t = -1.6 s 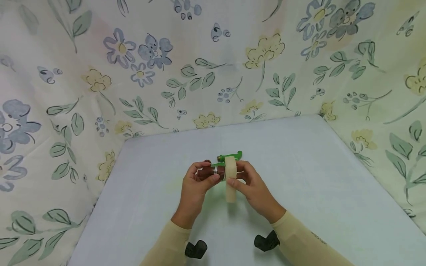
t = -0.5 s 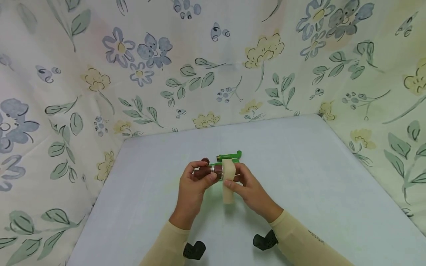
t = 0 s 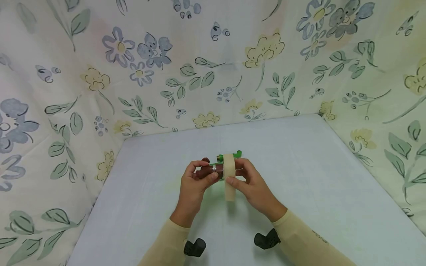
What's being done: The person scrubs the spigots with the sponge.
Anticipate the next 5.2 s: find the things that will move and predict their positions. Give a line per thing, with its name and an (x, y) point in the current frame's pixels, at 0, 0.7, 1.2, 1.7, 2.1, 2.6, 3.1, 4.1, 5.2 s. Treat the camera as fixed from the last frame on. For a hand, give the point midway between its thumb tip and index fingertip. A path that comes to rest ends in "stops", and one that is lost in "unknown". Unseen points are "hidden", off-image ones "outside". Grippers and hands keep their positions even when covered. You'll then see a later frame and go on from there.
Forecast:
beige sponge: (230, 176) (229, 178) (226, 179) (231, 176) (243, 169) (242, 170) (243, 171) (249, 168) (242, 171)
brown spigot: (210, 170) (209, 172) (206, 173) (184, 163) (157, 164) (156, 175) stops
left hand: (212, 171) (210, 171) (210, 171) (183, 159) (153, 168) (151, 178) (154, 167) (222, 167) (207, 160)
right hand: (228, 171) (226, 174) (225, 173) (230, 170) (241, 164) (241, 164) (242, 165) (247, 162) (242, 165)

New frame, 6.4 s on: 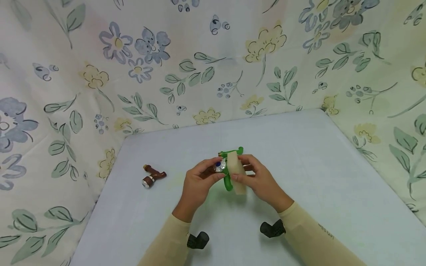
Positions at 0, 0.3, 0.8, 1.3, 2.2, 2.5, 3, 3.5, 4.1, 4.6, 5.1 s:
beige sponge: (236, 172) (236, 171) (233, 175) (229, 179) (234, 174) (236, 173) (229, 180) (228, 181) (232, 176) (235, 174) (231, 179)
green spigot: (226, 173) (226, 173) (222, 171) (215, 165) (222, 173) (222, 174) (216, 169) (214, 167) (219, 172) stops
left hand: (221, 168) (221, 168) (218, 165) (215, 163) (217, 167) (217, 168) (213, 164) stops
right hand: (233, 167) (234, 165) (232, 169) (226, 175) (233, 169) (234, 168) (226, 175) (225, 177) (230, 172) (233, 169) (228, 174)

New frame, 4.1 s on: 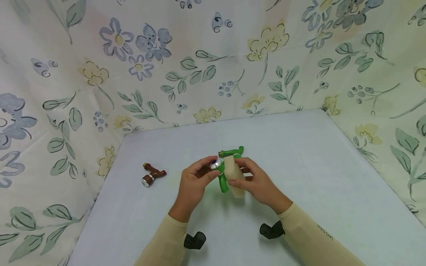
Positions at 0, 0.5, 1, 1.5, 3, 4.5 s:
right hand: (231, 171) (234, 168) (229, 173) (226, 178) (231, 170) (230, 172)

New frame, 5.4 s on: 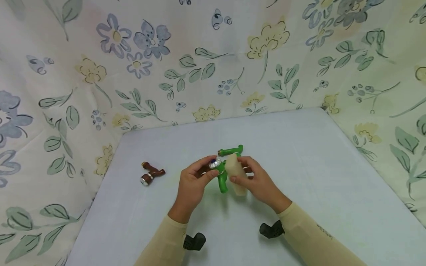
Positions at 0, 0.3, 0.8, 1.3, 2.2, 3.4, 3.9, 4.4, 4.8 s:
beige sponge: (236, 174) (234, 176) (229, 183) (234, 176) (237, 170) (238, 171) (238, 174) stops
green spigot: (222, 171) (220, 171) (215, 165) (216, 166) (220, 165) (222, 167) (221, 167) (220, 164) (220, 164)
left hand: (216, 165) (215, 164) (211, 162) (207, 160) (210, 164) stops
right hand: (233, 169) (230, 171) (226, 178) (233, 171) (235, 165) (236, 166) (236, 169) stops

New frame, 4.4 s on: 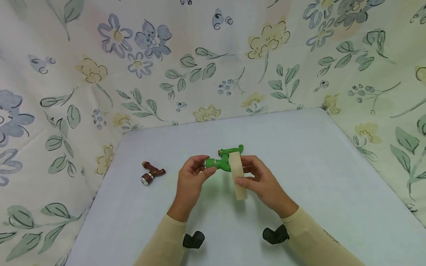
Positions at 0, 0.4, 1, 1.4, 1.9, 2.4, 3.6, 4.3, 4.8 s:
beige sponge: (238, 175) (238, 174) (239, 171) (242, 167) (237, 173) (236, 175) (238, 171) (238, 172) (237, 175)

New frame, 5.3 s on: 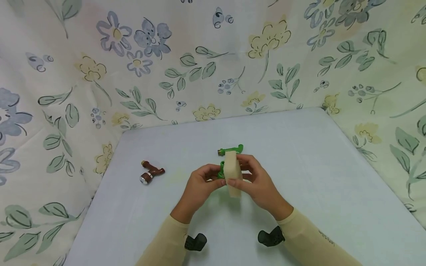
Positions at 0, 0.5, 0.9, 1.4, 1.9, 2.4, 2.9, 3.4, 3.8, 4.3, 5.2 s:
beige sponge: (232, 174) (237, 171) (241, 167) (238, 170) (232, 176) (235, 172) (240, 166) (239, 169) (231, 176) (233, 174) (238, 170)
right hand: (231, 169) (235, 166) (240, 162) (236, 165) (231, 171) (233, 167) (238, 161) (237, 164) (231, 171) (230, 168) (237, 165)

